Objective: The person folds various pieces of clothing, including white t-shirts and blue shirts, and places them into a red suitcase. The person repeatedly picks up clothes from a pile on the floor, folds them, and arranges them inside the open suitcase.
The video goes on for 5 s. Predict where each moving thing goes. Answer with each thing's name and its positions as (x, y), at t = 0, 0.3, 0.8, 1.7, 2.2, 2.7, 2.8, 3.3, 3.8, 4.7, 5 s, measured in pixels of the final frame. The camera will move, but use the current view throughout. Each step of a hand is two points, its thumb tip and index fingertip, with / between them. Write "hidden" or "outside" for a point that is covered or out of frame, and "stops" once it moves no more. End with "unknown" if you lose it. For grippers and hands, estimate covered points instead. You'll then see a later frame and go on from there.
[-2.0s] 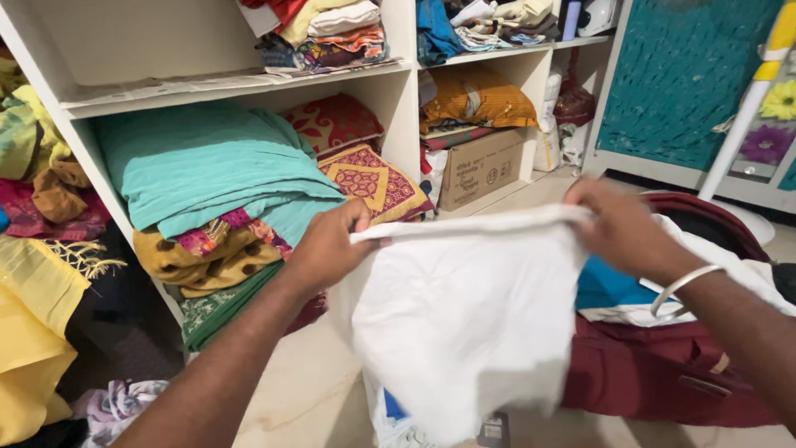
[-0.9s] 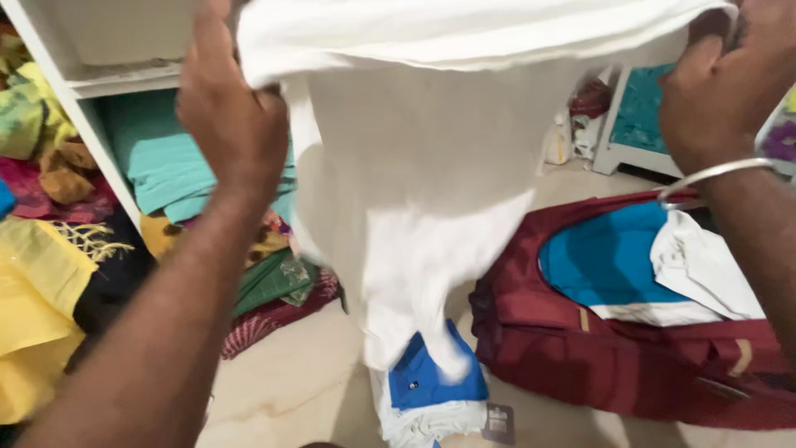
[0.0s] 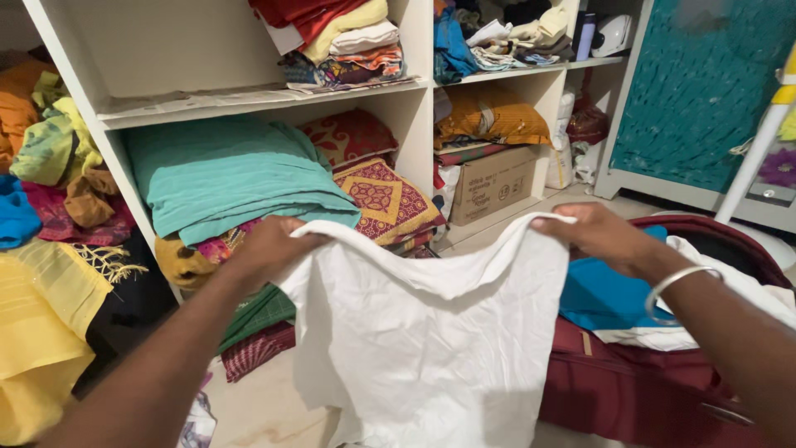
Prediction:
white t-shirt: (429, 348) (425, 347) (413, 312) (438, 307) (451, 321) (460, 340) (470, 334) (477, 299) (454, 258) (474, 421) (477, 367)
left hand: (324, 238)/(319, 243) (366, 236)/(376, 229) (299, 231)/(313, 232) (431, 199)/(404, 213) (425, 214)/(429, 193) (471, 164)/(474, 190) (475, 190)/(462, 214) (390, 198)/(386, 183) (366, 119)/(368, 60) (452, 419)/(452, 385) (438, 313)/(391, 275)
right hand: (534, 224)/(539, 238) (486, 249)/(480, 240) (535, 199)/(532, 198) (495, 190)/(499, 213) (482, 188)/(471, 209) (474, 260)/(456, 235) (490, 253)/(466, 233) (534, 203)/(523, 185) (564, 173)/(565, 162) (515, 381)/(511, 346) (525, 324)/(520, 294)

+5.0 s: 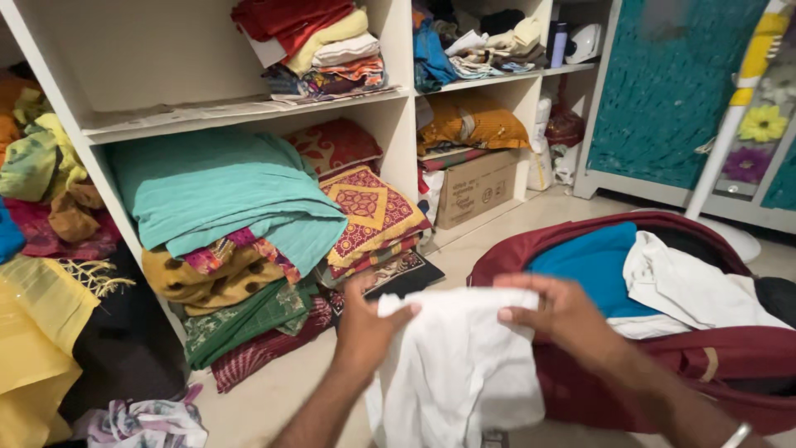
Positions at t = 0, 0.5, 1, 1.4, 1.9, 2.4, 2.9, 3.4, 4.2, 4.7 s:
white t-shirt: (458, 363) (490, 338) (541, 360) (550, 353) (506, 339) (555, 374) (606, 273) (601, 298) (583, 288) (590, 291)
left hand: (418, 313)/(371, 277) (438, 263)/(431, 263) (501, 393)/(528, 382) (517, 375)/(523, 345) (543, 279)/(561, 255) (542, 292)/(554, 288) (552, 248)/(560, 247) (585, 260)/(596, 240) (568, 279)/(551, 265) (572, 287)/(570, 271)
right hand: (502, 318)/(497, 290) (538, 258)/(550, 258) (539, 268)/(545, 277) (615, 282)/(598, 279) (673, 301)/(637, 241) (651, 360)/(635, 348) (654, 226)/(649, 226) (615, 263)/(625, 247) (592, 280)/(603, 261) (593, 278)/(600, 262)

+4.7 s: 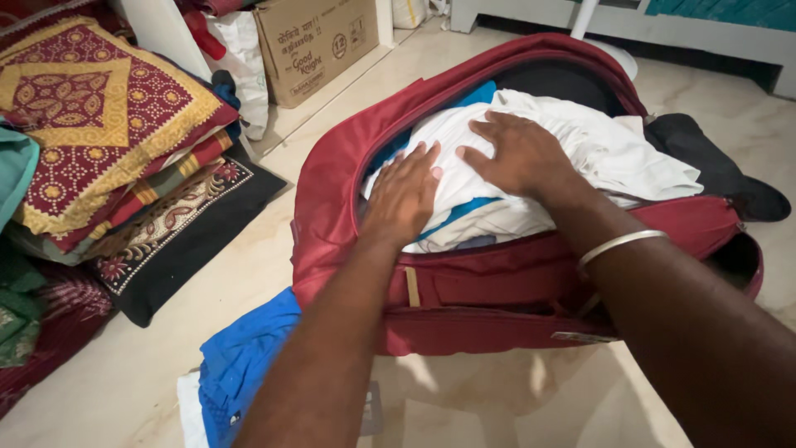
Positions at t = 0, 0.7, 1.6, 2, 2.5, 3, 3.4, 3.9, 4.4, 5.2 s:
blue sleeveless shirt with 76 print: (246, 361) (246, 361) (246, 361) (246, 361) (221, 380) (256, 374) (224, 388) (124, 415) outside (118, 421)
left hand: (437, 172)/(436, 145) (444, 182)/(420, 154) (420, 280)/(421, 246) (261, 349)/(271, 311) (216, 404)/(226, 375) (230, 411)/(246, 384) (228, 412)/(226, 387) (121, 360)/(113, 341) (98, 346)/(91, 270) outside
right hand: (465, 152)/(476, 123) (470, 168)/(474, 136) (449, 232)/(433, 174) (432, 270)/(416, 220) (241, 419)/(244, 403) (250, 430)/(266, 410) (268, 392)/(280, 379) (162, 249)/(174, 253) outside (343, 36)/(362, 44)

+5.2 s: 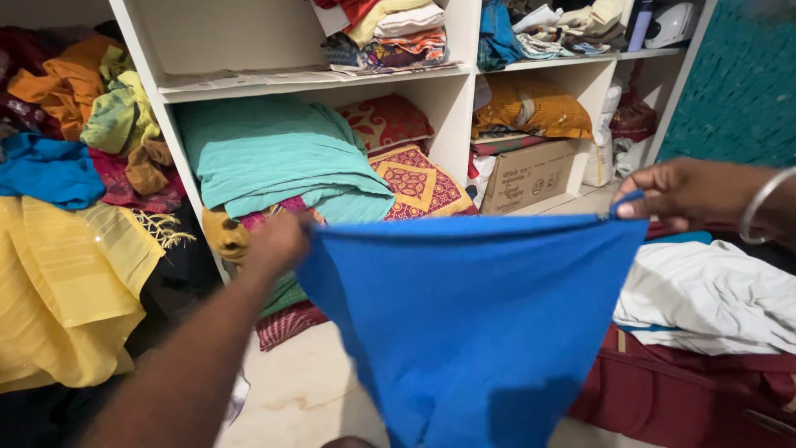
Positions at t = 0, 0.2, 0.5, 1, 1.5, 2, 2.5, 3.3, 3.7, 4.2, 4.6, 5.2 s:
blue sleeveless shirt with 76 print: (473, 324) (462, 208) (429, 299) (415, 253) (421, 271) (433, 414) (442, 403) (429, 312) (438, 320) (465, 271) (466, 302) (470, 340)
left hand: (304, 228)/(313, 223) (246, 73)/(246, 64) (309, 306)/(312, 305) (266, 199)/(263, 200) (244, 170)/(260, 195) (351, 427)/(364, 437) (345, 430)/(354, 431) (311, 298)/(319, 298) (303, 272)/(305, 273) (306, 227)/(305, 202) (322, 246)/(319, 239) (483, 262)/(490, 275)
right hand: (624, 196)/(626, 200) (633, 141)/(632, 141) (567, 273)/(561, 269) (604, 194)/(594, 188) (607, 184)/(587, 202) (628, 294)/(607, 295) (665, 270)/(626, 275) (560, 282)/(543, 289) (589, 242)/(584, 260) (641, 194)/(635, 190) (609, 225)/(602, 221) (484, 301)/(484, 261)

